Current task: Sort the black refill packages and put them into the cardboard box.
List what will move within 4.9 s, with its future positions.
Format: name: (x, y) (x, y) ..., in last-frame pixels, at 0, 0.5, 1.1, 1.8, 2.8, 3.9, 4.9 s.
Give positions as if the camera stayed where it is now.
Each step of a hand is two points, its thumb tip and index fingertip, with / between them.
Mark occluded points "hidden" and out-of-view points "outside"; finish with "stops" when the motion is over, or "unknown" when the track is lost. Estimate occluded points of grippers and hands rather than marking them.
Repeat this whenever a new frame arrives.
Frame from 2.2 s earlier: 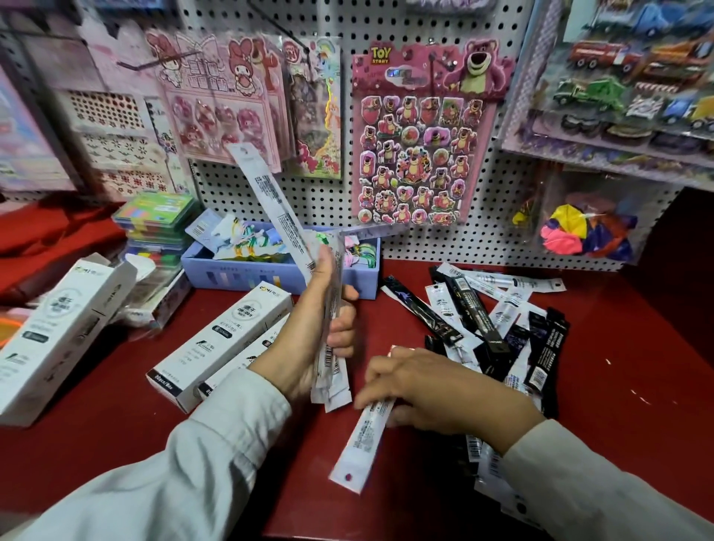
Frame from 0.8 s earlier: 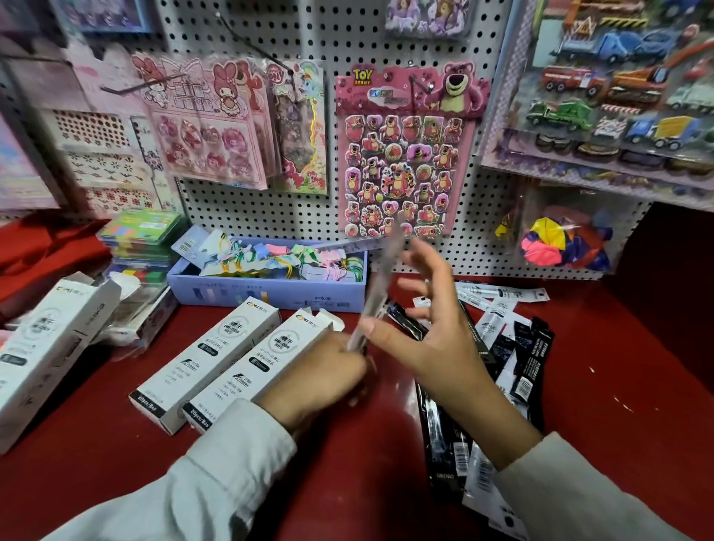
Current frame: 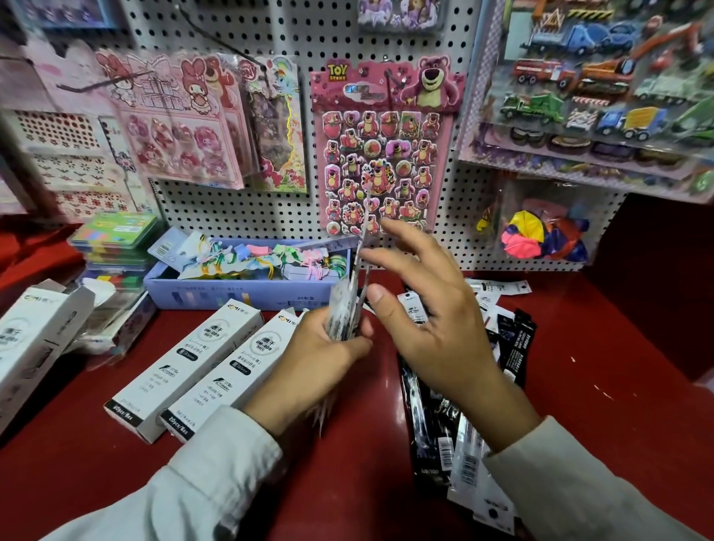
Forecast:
bundle of white refill packages: (340, 329) (316, 319) (322, 318) (327, 319) (306, 339) (351, 329) (343, 311)
pair of white refill packages: hidden (422, 331) (402, 323) (415, 308) (312, 344) hidden hidden
few white refill packages: (491, 289) (491, 289) (491, 289) (491, 289) (491, 289) (467, 294) (494, 285)
left hand: (367, 350)/(371, 338) (355, 309)/(348, 302) (352, 336)/(351, 327) (366, 328)/(363, 322) (337, 332)/(327, 326) (379, 323)/(383, 313) (378, 310)/(377, 299)
right hand: (375, 285)/(378, 231) (413, 280)/(411, 273) (392, 337)/(410, 328) (405, 312)/(399, 295) (321, 391)/(301, 354) (470, 317)/(466, 298) (496, 300)/(497, 285)

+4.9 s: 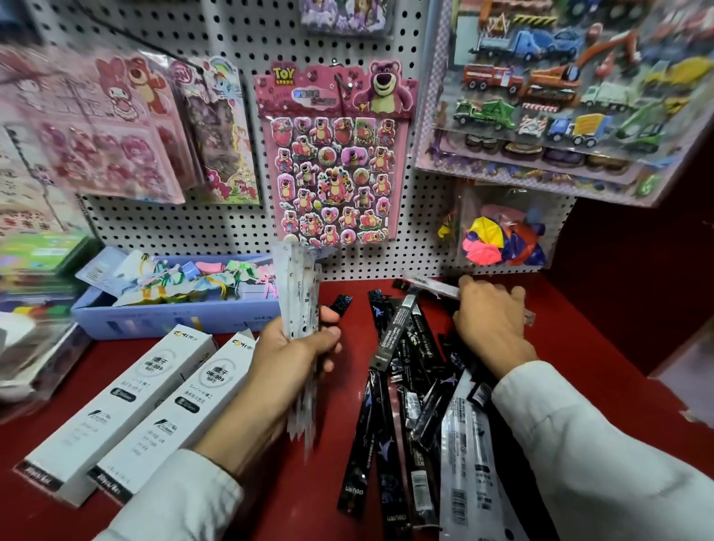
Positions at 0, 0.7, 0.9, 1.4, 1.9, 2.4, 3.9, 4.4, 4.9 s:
bundle of white refill packages: (300, 335) (317, 362) (352, 376) (339, 374) (338, 366) (328, 368) (316, 374) (289, 361) (314, 355)
small stack of white refill packages: (469, 457) (469, 457) (469, 457) (460, 445) (479, 387) (406, 395) (329, 343) hidden hidden
left hand: (339, 330)/(337, 320) (344, 385)/(351, 372) (379, 414)/(387, 379) (366, 404)/(370, 384) (362, 392)/(371, 369) (363, 386)/(365, 366) (357, 381)/(341, 317) (320, 344)/(298, 289) (330, 384)/(320, 344)
right hand: (461, 308)/(461, 293) (463, 385)/(466, 369) (487, 392)/(485, 374) (428, 422)/(453, 409) (449, 361)/(442, 333) (394, 361)/(375, 356) (315, 323)/(317, 278) (266, 375)/(288, 298) (270, 382)/(291, 331)

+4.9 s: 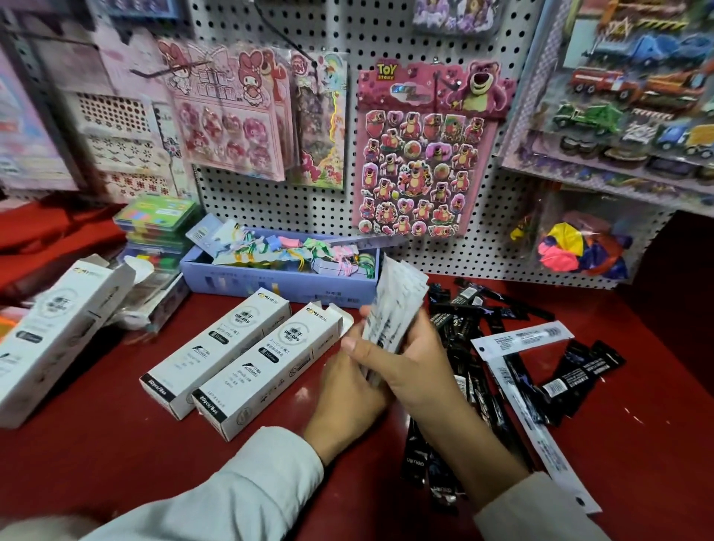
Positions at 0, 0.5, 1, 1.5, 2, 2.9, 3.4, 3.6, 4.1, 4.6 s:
bundle of white refill packages: (385, 329) (418, 326) (476, 301) (489, 282) (484, 277) (415, 284) hidden hidden hidden hidden
white refill package: (522, 339) (522, 339) (522, 339) (522, 339) (522, 339) (522, 339) (522, 339) (522, 339) (554, 344) (579, 369)
white cardboard refill box: (271, 368) (271, 368) (302, 352) (325, 326) (336, 322) (371, 312) (383, 314) (374, 300) (312, 365) (315, 360)
left hand: (396, 358)/(388, 321) (398, 381)/(383, 335) (345, 362)/(371, 291) (368, 339)/(377, 249) (372, 341)/(397, 259) (389, 342)/(412, 257) (391, 342)/(403, 298) (388, 327)/(377, 281) (400, 369)/(412, 319) (370, 357)/(370, 320)
right hand: (350, 343)/(368, 304) (401, 316)/(391, 322) (484, 285)/(481, 279) (489, 268)/(471, 286) (462, 275)/(475, 245) (430, 289)/(417, 290) (585, 338)/(598, 359) (553, 356)/(590, 372) (514, 359)/(496, 332) (509, 354)/(511, 359)

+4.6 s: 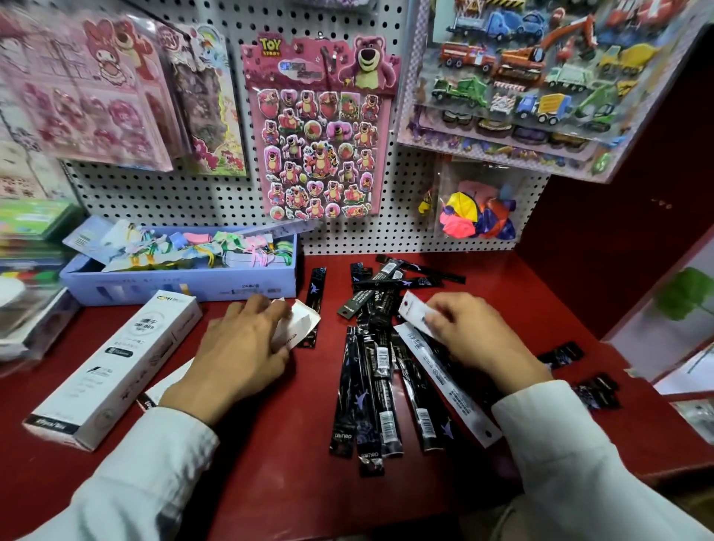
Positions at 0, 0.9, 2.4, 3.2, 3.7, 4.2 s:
white refill package: (430, 320) (370, 358) (389, 227) (234, 98) (195, 169) hidden
white refill package: (448, 385) (387, 332) (457, 263) (365, 163) (324, 218) hidden
white cardboard refill box: (229, 357) (217, 368) (274, 272) (274, 268) (282, 281) (294, 283)
left hand: (292, 345)/(289, 308) (348, 341)/(366, 314) (301, 274)/(275, 200) (310, 291)/(295, 255) (317, 301)/(304, 254) (327, 318)/(293, 228)
right hand: (423, 320)/(425, 324) (362, 291)/(342, 310) (455, 251)/(460, 246) (326, 163)/(335, 182) (301, 209)/(322, 220) (319, 238)/(325, 246)

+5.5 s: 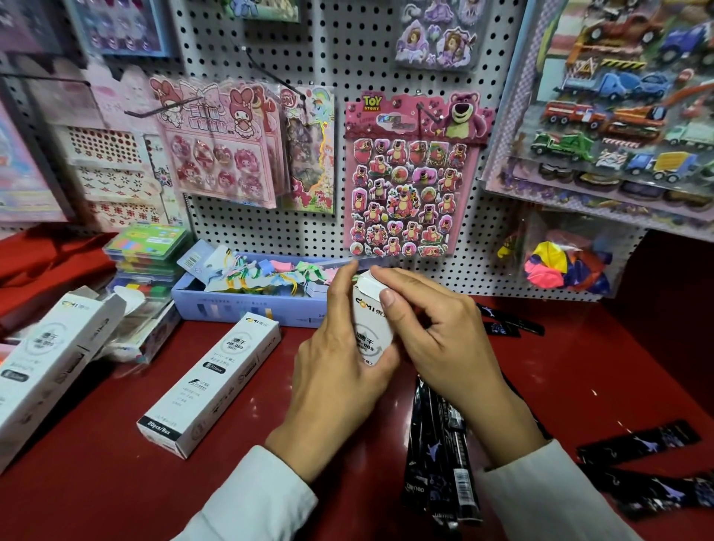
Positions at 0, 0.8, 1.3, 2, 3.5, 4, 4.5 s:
white cardboard refill box: (371, 329) (351, 328) (230, 347) (194, 372) stops
white cardboard refill box: (211, 380) (211, 380) (269, 397) (233, 394) (229, 384) stops
white cardboard refill box: (50, 371) (50, 371) (50, 371) (13, 373) (371, 408) stops
bunch of black refill packages: (444, 435) (444, 435) (444, 435) (444, 435) (529, 406) (513, 397) (536, 414)
left hand: (405, 334)/(354, 259) (371, 339)/(333, 275) (267, 341)/(246, 331) (78, 369)/(40, 328) (528, 488)/(494, 375) (495, 428)/(478, 366) (448, 402)/(462, 372)
right hand: (387, 291)/(377, 266) (377, 309)/(393, 281) (302, 413)/(298, 379) (252, 449)/(245, 377) (511, 313)/(512, 296) (486, 343)/(476, 328) (512, 441)/(503, 372)

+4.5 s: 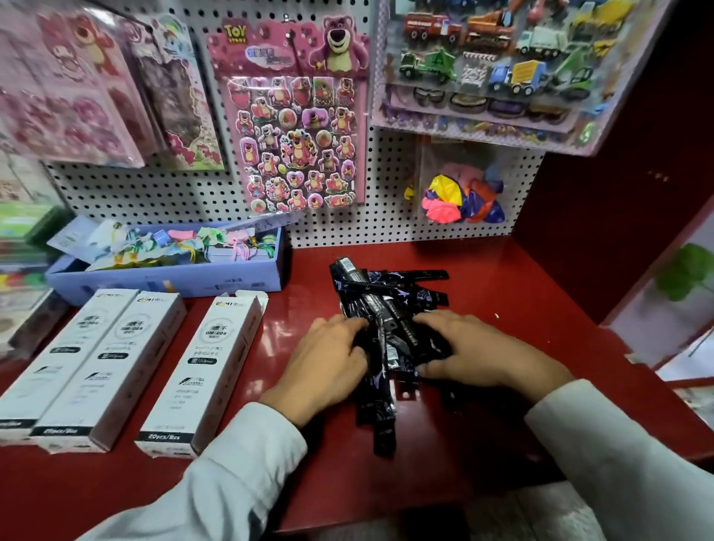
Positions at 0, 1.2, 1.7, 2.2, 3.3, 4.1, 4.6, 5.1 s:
bunch of black refill packages: (388, 335) (397, 311) (334, 185) (290, 221) (328, 276) (313, 291) (329, 299) (331, 298)
left hand: (353, 345)/(369, 315) (362, 300)/(372, 275) (368, 211)/(361, 197) (339, 242)/(316, 241) (370, 312)/(356, 271) (375, 341)/(359, 342) (379, 346)/(381, 309) (383, 359)/(383, 328)
right hand: (415, 370)/(410, 310) (435, 348)/(427, 331) (404, 283)/(399, 277) (355, 262)/(351, 255) (316, 270)/(330, 257) (318, 280)/(313, 248) (308, 284)/(314, 246) (305, 292)/(311, 274)

